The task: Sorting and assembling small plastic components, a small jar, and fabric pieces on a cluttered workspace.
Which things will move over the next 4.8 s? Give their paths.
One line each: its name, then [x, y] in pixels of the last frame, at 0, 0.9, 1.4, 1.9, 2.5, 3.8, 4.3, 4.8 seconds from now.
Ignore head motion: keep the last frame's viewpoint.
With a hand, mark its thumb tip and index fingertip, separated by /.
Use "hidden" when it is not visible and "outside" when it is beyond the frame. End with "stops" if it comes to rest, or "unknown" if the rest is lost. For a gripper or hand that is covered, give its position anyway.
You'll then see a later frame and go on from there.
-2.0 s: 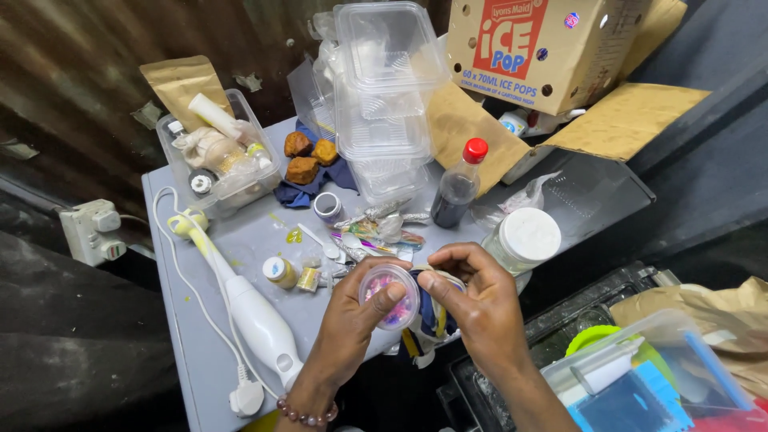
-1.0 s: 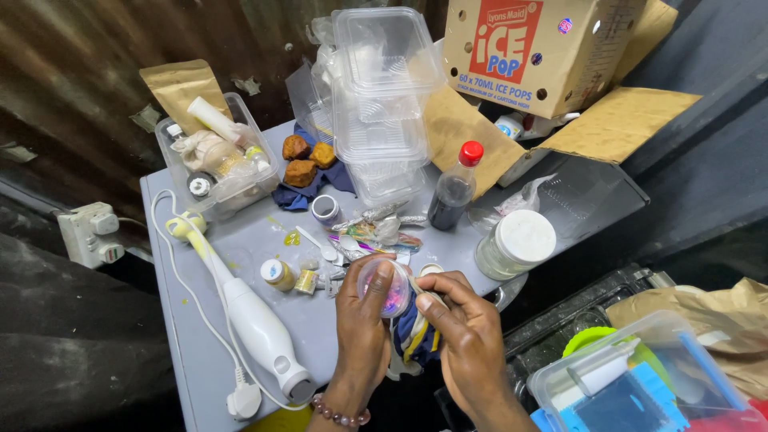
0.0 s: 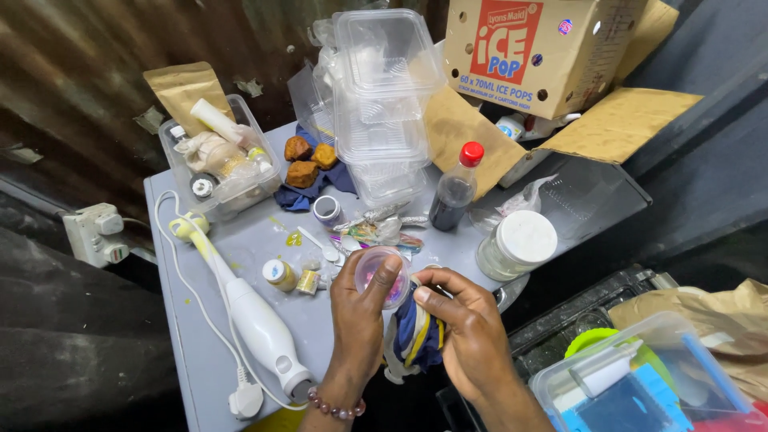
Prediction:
small clear plastic cup of pink beads: [383, 278] [389, 283] [397, 274] [388, 268] [394, 281] [394, 277] [400, 277] [400, 282]
navy, yellow and white striped cloth: [414, 332] [421, 327] [422, 324] [414, 323] [424, 323] [423, 327] [433, 324] [441, 328]
left hand: [396, 257]/[394, 258] [410, 270]/[412, 255] [416, 262]/[411, 244] [401, 249]/[399, 244] [416, 264]/[411, 250] [406, 254]/[412, 248] [418, 258]/[419, 248] [417, 261]/[420, 255]
right hand: [416, 293]/[414, 282] [425, 279]/[418, 271] [436, 272]/[432, 264] [421, 285]/[418, 275] [429, 275]/[421, 267] [428, 279]/[427, 271] [437, 278]/[439, 276] [437, 285]/[428, 281]

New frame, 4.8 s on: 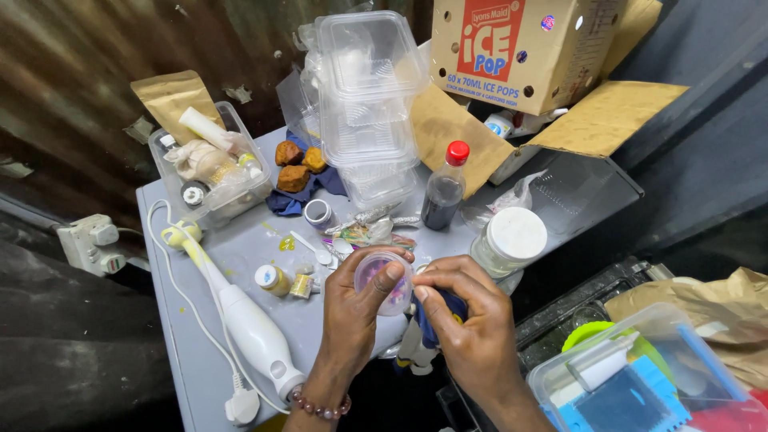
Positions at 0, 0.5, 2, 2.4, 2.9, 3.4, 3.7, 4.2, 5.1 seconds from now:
small clear plastic cup of pink beads: [385, 284] [383, 282] [380, 302] [398, 324] [388, 318] [401, 335] [400, 332] [381, 294] [383, 281]
navy, yellow and white striped cloth: [427, 329] [424, 337] [424, 339] [435, 347] [433, 354] [443, 321] [446, 326] [417, 349] [426, 341]
left hand: [400, 263]/[406, 257] [396, 263]/[376, 254] [388, 278]/[375, 275] [398, 287]/[401, 294] [388, 283]/[395, 288] [403, 295]/[403, 312] [405, 288]/[402, 306] [353, 260]/[383, 267] [392, 269]/[394, 252]
right hand: [422, 287]/[413, 283] [431, 296]/[426, 283] [412, 291]/[427, 293] [411, 284]/[427, 282] [413, 304]/[430, 300] [399, 291]/[411, 289] [393, 291]/[413, 289] [404, 302]/[420, 302] [406, 297]/[420, 298]

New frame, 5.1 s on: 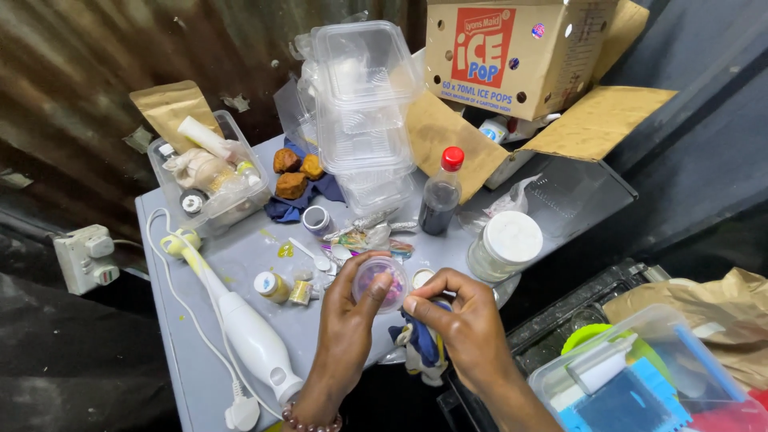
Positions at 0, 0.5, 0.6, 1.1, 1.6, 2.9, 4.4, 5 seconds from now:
small clear plastic cup of pink beads: [380, 284] [381, 286] [384, 290] [374, 265] [343, 265] [359, 283] [362, 306] [369, 317]
navy, yellow and white striped cloth: [424, 343] [427, 331] [437, 329] [402, 353] [406, 339] [407, 335] [412, 323] [422, 327]
left hand: [389, 272]/[392, 255] [397, 287]/[386, 247] [404, 292]/[408, 251] [387, 261]/[376, 240] [344, 250]/[352, 248] [371, 267]/[371, 253] [378, 306]/[390, 273] [389, 325]/[401, 264]
right hand: [404, 299]/[417, 301] [415, 285]/[425, 282] [415, 280]/[427, 278] [394, 302]/[406, 298] [441, 351]/[449, 337] [392, 292]/[396, 289] [395, 276]/[402, 260] [394, 297]/[399, 281]

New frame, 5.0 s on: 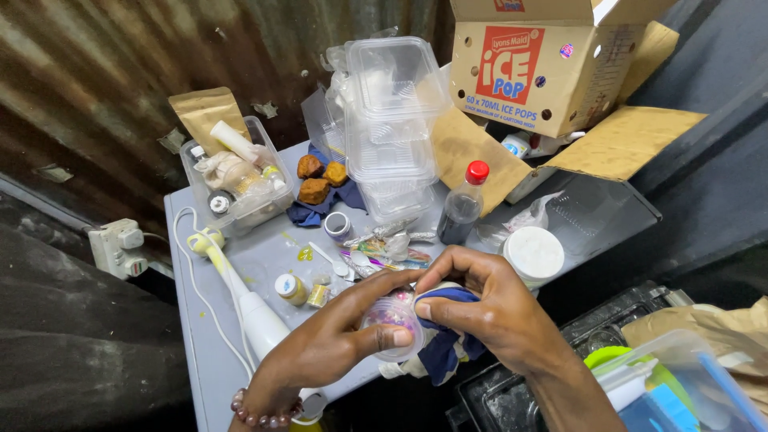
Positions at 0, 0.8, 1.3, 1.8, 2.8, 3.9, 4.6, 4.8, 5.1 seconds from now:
small clear plastic cup of pink beads: [392, 325] [395, 306] [394, 287] [410, 301] [390, 279] [401, 299] [393, 308] [398, 318] [402, 321]
navy, yellow and white striped cloth: [444, 338] [438, 340] [428, 339] [445, 335] [437, 350] [438, 344] stops
left hand: [412, 334]/[424, 274] [408, 300]/[417, 255] [387, 274]/[396, 246] [422, 297]/[427, 259] [400, 273]/[392, 240] [416, 296]/[415, 255] [409, 304]/[412, 267] [415, 317]/[423, 282] [418, 316]/[422, 291]
right hand: [417, 307]/[422, 291] [427, 304]/[440, 296] [418, 313]/[433, 310] [455, 275]/[461, 269] [443, 303]/[438, 296] [432, 282]/[432, 272] [426, 298]/[426, 294] [419, 298]/[416, 289] [412, 293]/[408, 282]

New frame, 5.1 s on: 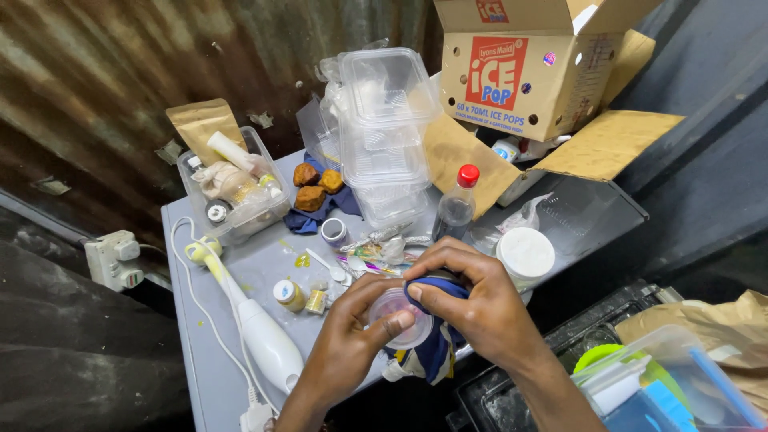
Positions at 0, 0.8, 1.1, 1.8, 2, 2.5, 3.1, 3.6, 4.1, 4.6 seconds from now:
small clear plastic cup of pink beads: [400, 318] [373, 285] [380, 302] [383, 290] [384, 292] [392, 306] [384, 302] [386, 308] [413, 340] [410, 339]
navy, yellow and white striped cloth: [434, 338] [405, 350] [426, 347] [427, 335] [426, 334] [431, 340] [426, 338] [428, 336] [430, 294] [439, 285]
left hand: [414, 312]/[418, 288] [376, 279]/[373, 258] [396, 303]/[385, 247] [378, 278]/[389, 266] [388, 283]/[395, 262] [406, 303]/[411, 265] [394, 296]/[391, 239] [398, 305]/[391, 237] [432, 344]/[404, 249] [427, 345]/[411, 267]
right hand: [408, 290]/[404, 279] [394, 321]/[400, 315] [420, 292]/[425, 283] [432, 289]/[435, 270] [427, 277]/[424, 263] [420, 285]/[421, 276] [414, 296]/[413, 290] [416, 290]/[412, 282] [402, 287]/[405, 277] [416, 262]/[411, 253]

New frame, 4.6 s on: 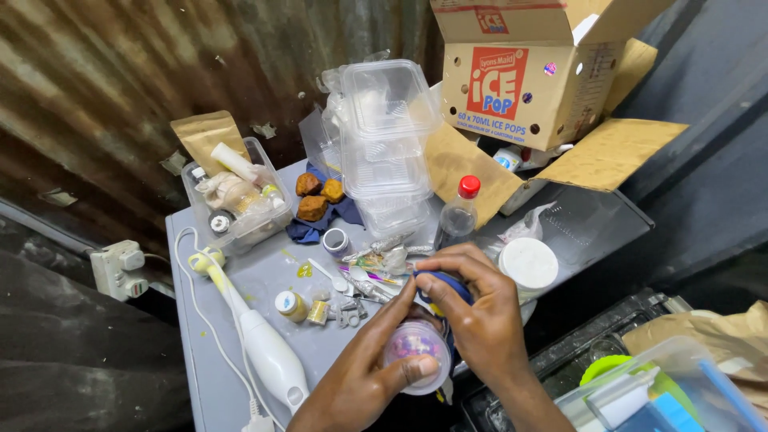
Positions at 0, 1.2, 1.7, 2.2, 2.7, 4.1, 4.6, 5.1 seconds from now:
small clear plastic cup of pink beads: [415, 355] [394, 348] [365, 327] [354, 319] [384, 321] [385, 331] stops
navy, yellow and white striped cloth: [444, 300] [462, 362] [443, 365] [436, 357] [401, 352] [420, 373] [421, 357] [414, 349]
left hand: [432, 361]/[415, 281] [404, 339]/[391, 316] [372, 314]/[360, 300] [358, 307]/[356, 290] [363, 312]/[385, 295] [379, 312]/[393, 304] [380, 305]/[385, 299] [387, 308]/[391, 298]
right hand: [420, 277]/[416, 268] [488, 343]/[486, 328] [463, 346]/[458, 338] [454, 331]/[438, 320] [416, 334]/[406, 302] [405, 331]/[401, 344] [425, 318]/[403, 306] [410, 337]/[401, 320]

